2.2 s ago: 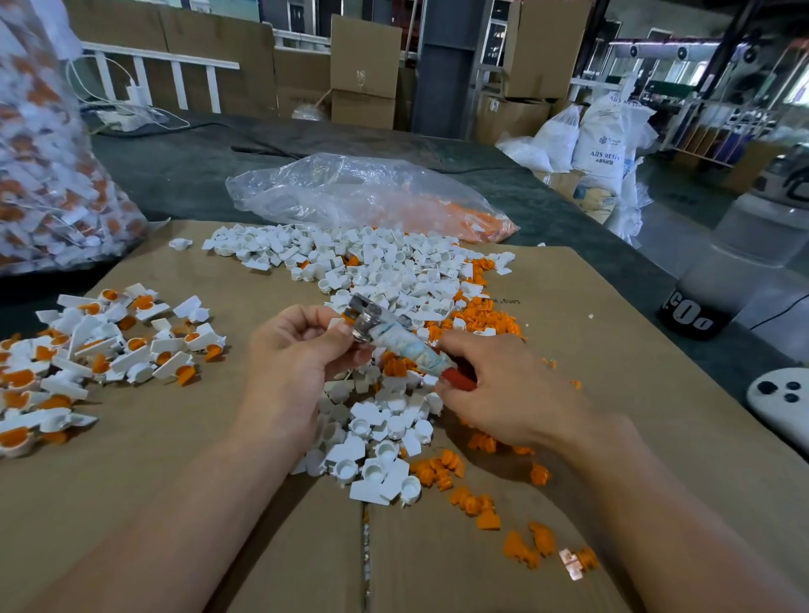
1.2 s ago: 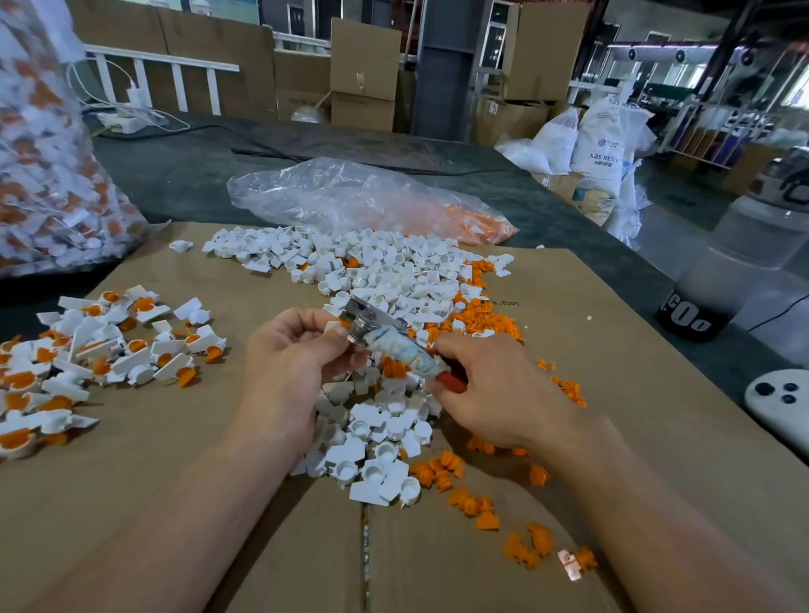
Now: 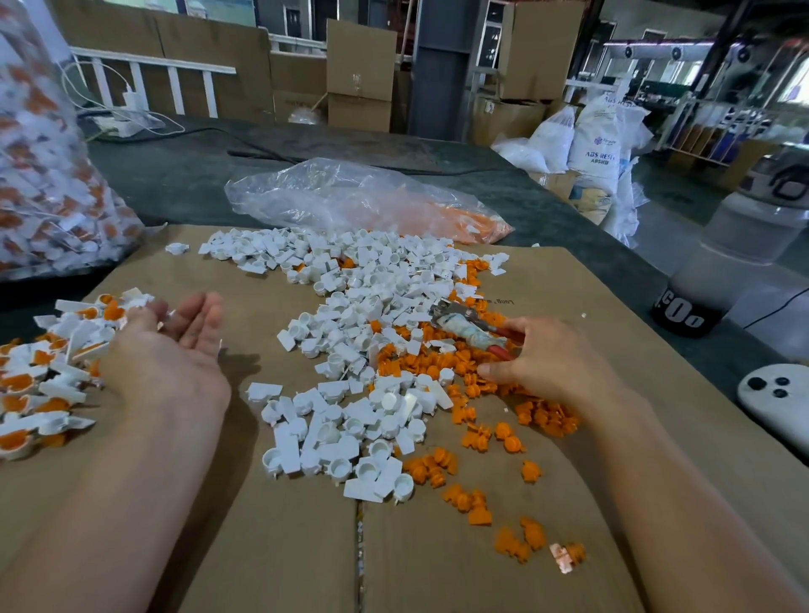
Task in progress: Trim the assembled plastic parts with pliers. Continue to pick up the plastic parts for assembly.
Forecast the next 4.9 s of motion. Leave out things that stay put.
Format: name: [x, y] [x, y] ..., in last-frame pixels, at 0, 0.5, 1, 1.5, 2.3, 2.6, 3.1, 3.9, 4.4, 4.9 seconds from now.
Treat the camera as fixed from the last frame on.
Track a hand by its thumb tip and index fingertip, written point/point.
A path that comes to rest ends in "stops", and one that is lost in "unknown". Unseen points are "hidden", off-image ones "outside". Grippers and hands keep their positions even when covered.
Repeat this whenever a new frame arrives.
red-handled pliers with taped grip: [478, 332] [473, 338] [470, 344] [451, 317] stops
white plastic housing: hidden hidden hidden hidden [383, 357] [390, 370] [396, 378] [398, 392] [399, 390] [397, 377]
orange plastic cap: hidden hidden hidden hidden hidden [436, 359] [409, 366] [408, 384] [408, 383] [412, 378]
left hand: [148, 305]/[169, 295] [398, 377]/[391, 355] [390, 386]/[396, 377] [375, 344]/[390, 331] [382, 361]/[396, 335] [391, 374]/[396, 355] [409, 388]/[416, 355] [403, 401]/[415, 374] [398, 405]/[402, 369] [406, 391]/[419, 369]
right hand: [470, 364]/[494, 316] [454, 372]/[487, 321] [454, 369]/[482, 325] [454, 361]/[444, 361] [454, 359]/[452, 351] [428, 359]/[434, 342] [403, 371]/[407, 360] [404, 390]/[400, 383] [401, 388]/[403, 381] [406, 398]/[407, 363]

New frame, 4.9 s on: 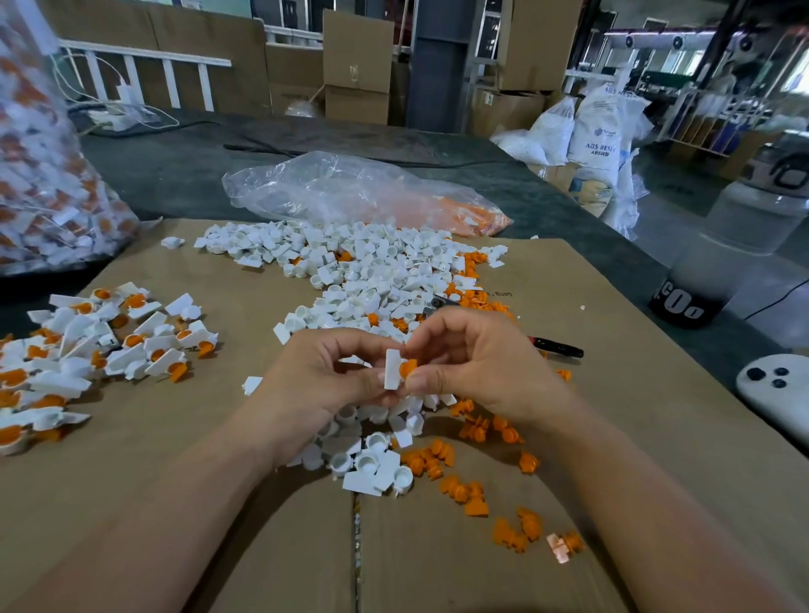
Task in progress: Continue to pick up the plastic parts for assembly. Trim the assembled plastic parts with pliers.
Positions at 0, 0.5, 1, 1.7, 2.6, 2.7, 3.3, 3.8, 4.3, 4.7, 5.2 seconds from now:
red-handled pliers with taped grip: [445, 303] [445, 303] [445, 303] [445, 303] [445, 303] [445, 303] [445, 303] [445, 303] [445, 303] [469, 336] [471, 328]
white plastic housing: [393, 369] [393, 367] [385, 361] [381, 356] [381, 354] [381, 355] [391, 367] [386, 366] [381, 356] [374, 348] [367, 343]
orange plastic cap: [408, 369] [406, 373] [398, 369] [397, 363] [396, 362] [397, 362] [404, 376] [402, 375] [394, 360] [385, 350] [380, 344]
left hand: [402, 383]/[415, 360] [405, 380]/[395, 376] [395, 371]/[399, 365] [395, 377]/[388, 368] [394, 376]/[388, 369] [396, 377]/[390, 369] [404, 387]/[397, 381] [402, 387]/[392, 378] [393, 377]/[384, 365] [386, 366]/[381, 355] [383, 358]/[376, 348]
right hand: [403, 390]/[404, 354] [393, 393]/[391, 359] [390, 396]/[392, 353] [388, 374]/[382, 345] [387, 373]/[381, 347] [389, 373]/[380, 345] [398, 389]/[389, 349] [397, 381]/[381, 335] [444, 325]/[444, 304] [469, 381]/[493, 322] [502, 356]/[507, 332]

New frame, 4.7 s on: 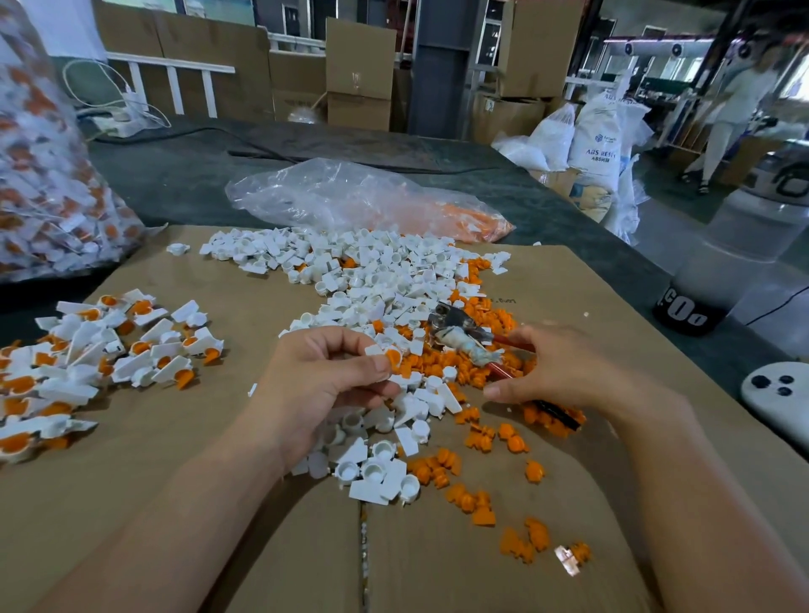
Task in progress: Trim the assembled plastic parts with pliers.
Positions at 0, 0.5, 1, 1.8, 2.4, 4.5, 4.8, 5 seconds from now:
red-handled pliers with taped grip: [475, 345] [476, 336] [455, 312] [408, 335] [403, 336] [473, 336] [473, 338] [472, 343]
white plastic housing: [380, 356] [374, 352] [359, 336] [332, 310] [331, 315] hidden hidden hidden
orange plastic cap: [392, 359] [387, 353] [371, 337] [343, 305] [341, 311] hidden hidden hidden
left hand: [393, 375]/[387, 364] [390, 367]/[383, 357] [370, 346]/[366, 336] [347, 314]/[340, 309] [344, 316]/[340, 315] unknown
right hand: [474, 389]/[497, 330] [507, 364]/[511, 339] [462, 332]/[480, 302] [414, 367]/[423, 338] [406, 370]/[425, 362] [466, 372]/[492, 317] [463, 376]/[490, 320] [458, 376]/[487, 326]

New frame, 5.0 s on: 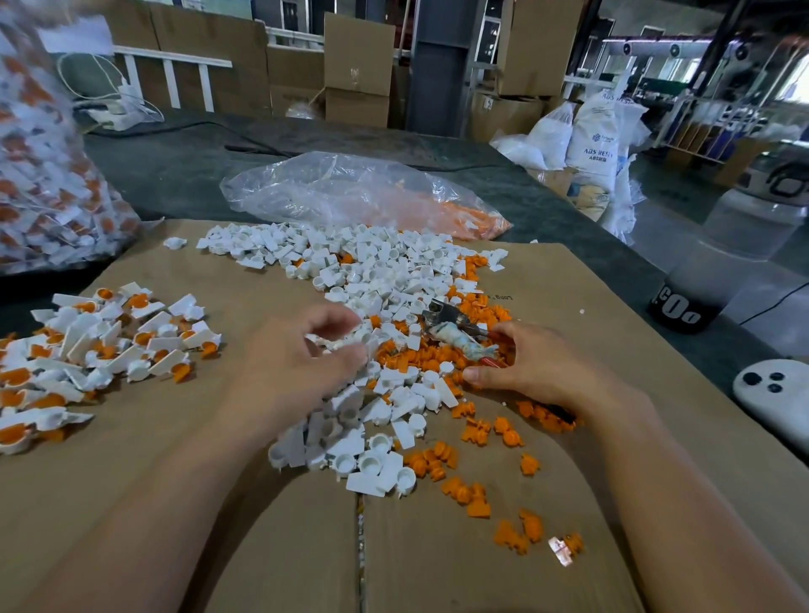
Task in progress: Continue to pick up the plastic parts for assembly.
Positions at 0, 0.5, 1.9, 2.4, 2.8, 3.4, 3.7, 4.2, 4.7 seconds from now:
red-handled pliers with taped grip: [468, 339] [464, 341] [440, 312] stops
orange plastic cap: hidden hidden hidden [454, 360] [425, 350] [399, 351] [405, 347] [403, 353] [401, 358]
left hand: [366, 337]/[362, 323] [399, 390]/[400, 380] [390, 362]/[407, 341] [385, 368]/[397, 331] [390, 362]/[392, 361] [400, 375]/[392, 336] [401, 371]/[411, 334] [402, 377]/[400, 340] [394, 369]/[395, 341]
right hand: [453, 372]/[482, 323] [451, 368]/[478, 324] [453, 398]/[456, 393] [450, 356]/[423, 354] [421, 345]/[429, 345] [395, 351]/[406, 354] [397, 346]/[409, 350] [397, 353]/[404, 361] [387, 373]/[386, 324]

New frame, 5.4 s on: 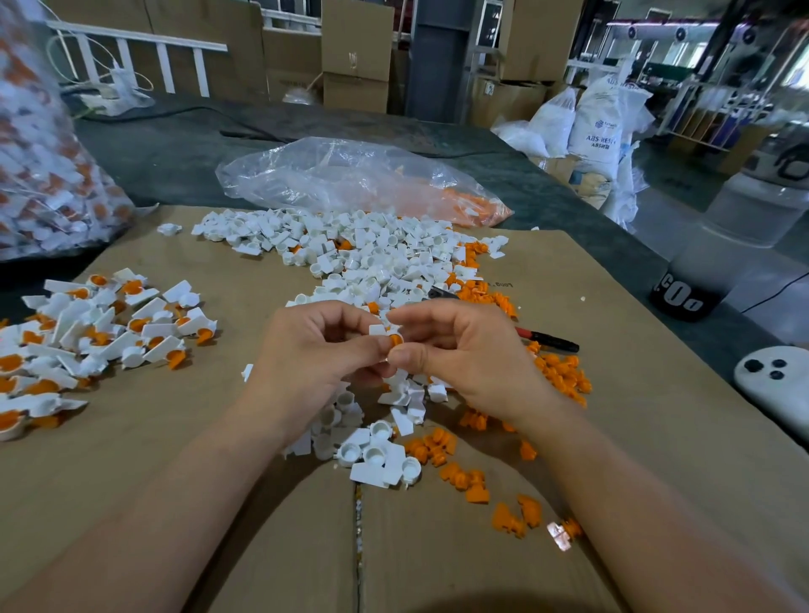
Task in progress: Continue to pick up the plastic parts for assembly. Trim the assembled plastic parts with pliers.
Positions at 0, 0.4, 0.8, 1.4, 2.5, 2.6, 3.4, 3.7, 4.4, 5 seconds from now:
red-handled pliers with taped grip: [442, 294] [442, 294] [442, 294] [442, 294] [442, 294] [442, 294] [442, 294] [468, 331] [445, 288] [403, 297]
white plastic housing: [382, 332] [378, 331] [374, 321] [371, 321] [377, 335] [377, 334] [371, 325] [371, 325] [357, 316] [328, 290]
orange plastic cap: [396, 340] [394, 339] [389, 326] [385, 322] [393, 343] [393, 343] [385, 329] [385, 328] [371, 317] [340, 285]
left hand: [396, 345]/[392, 343] [391, 348]/[387, 343] [386, 334]/[385, 331] [382, 330]/[381, 329] [389, 356]/[388, 348] [394, 355]/[388, 348] [382, 339]/[379, 333] [382, 340]/[379, 334] [369, 319]/[363, 319] [339, 289]/[336, 290]
right hand: [382, 358]/[380, 312] [392, 347]/[379, 305] [389, 341]/[377, 300] [385, 340]/[376, 292] [389, 350]/[378, 317] [387, 354]/[374, 316] [464, 362]/[488, 316] [467, 382]/[492, 309] [457, 311]/[466, 281] [413, 333]/[419, 298]

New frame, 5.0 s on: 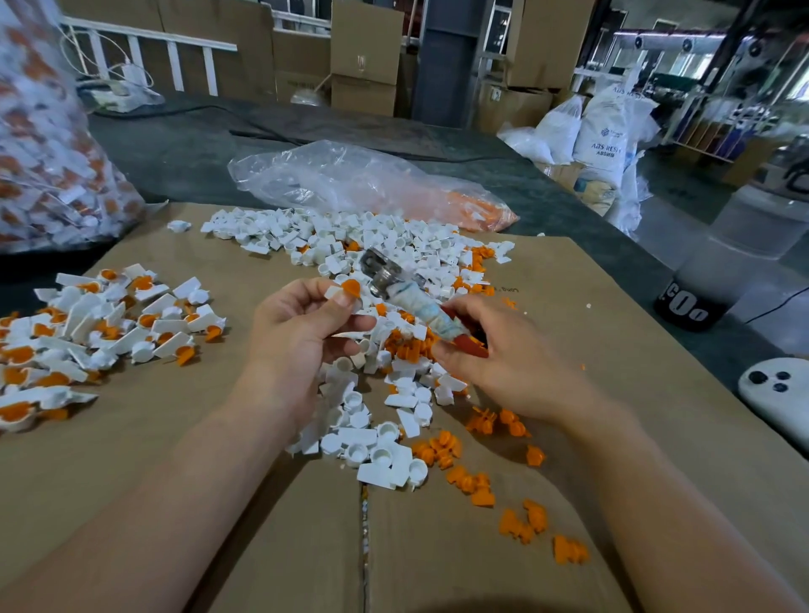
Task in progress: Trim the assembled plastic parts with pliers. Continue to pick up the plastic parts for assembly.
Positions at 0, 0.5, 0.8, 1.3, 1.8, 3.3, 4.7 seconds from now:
red-handled pliers with taped grip: [420, 303] [417, 315] [412, 323] [411, 326] [410, 328] [403, 328] [483, 326]
left hand: [349, 292]/[347, 294] [351, 292]/[347, 294] [353, 294]/[352, 297] [350, 296]/[348, 297] [350, 298]/[348, 299] [346, 303]/[343, 305] [257, 269]/[259, 263]
right hand: [422, 337]/[428, 303] [417, 352]/[422, 315] [411, 360]/[420, 336] [408, 364]/[422, 352] [409, 362]/[415, 343] [398, 362]/[427, 360] [468, 358]/[497, 309]

